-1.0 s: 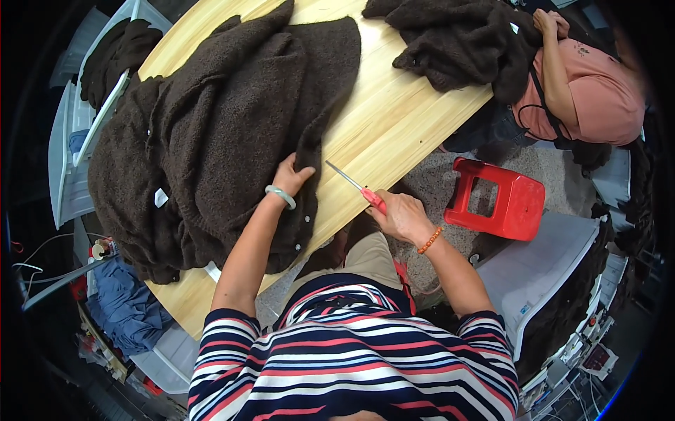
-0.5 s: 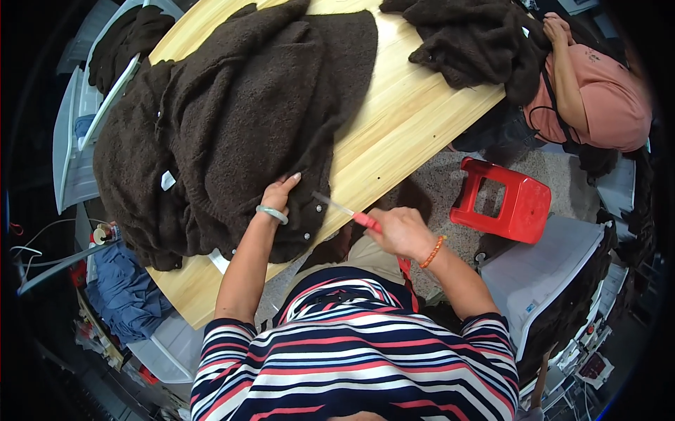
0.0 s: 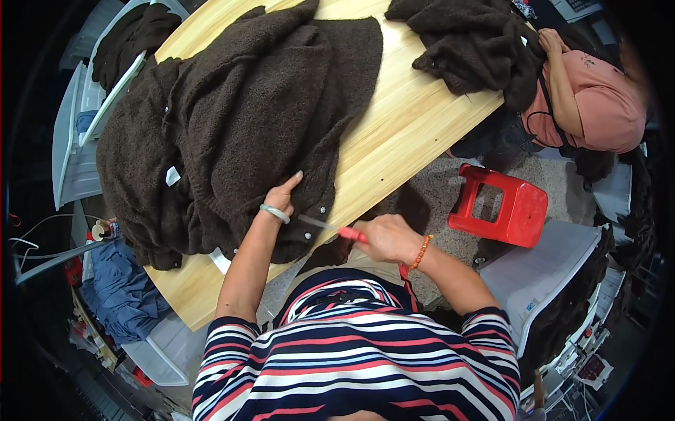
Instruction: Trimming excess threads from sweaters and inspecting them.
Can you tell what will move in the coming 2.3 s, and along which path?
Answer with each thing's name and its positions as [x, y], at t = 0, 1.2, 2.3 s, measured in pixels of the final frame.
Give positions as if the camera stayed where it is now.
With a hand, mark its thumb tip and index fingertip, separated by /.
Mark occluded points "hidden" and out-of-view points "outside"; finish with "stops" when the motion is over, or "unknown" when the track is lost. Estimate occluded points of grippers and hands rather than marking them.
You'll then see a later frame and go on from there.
red-handled scissors: [340, 229] [365, 193] [330, 194]
dark brown buttoned sweater: [267, 124] [267, 117] [260, 106]
left hand: [299, 173]/[307, 174] [235, 193]/[232, 181] [203, 182]/[199, 174]
right hand: [358, 246]/[362, 235] [376, 211]/[377, 198] [355, 198]/[353, 186]

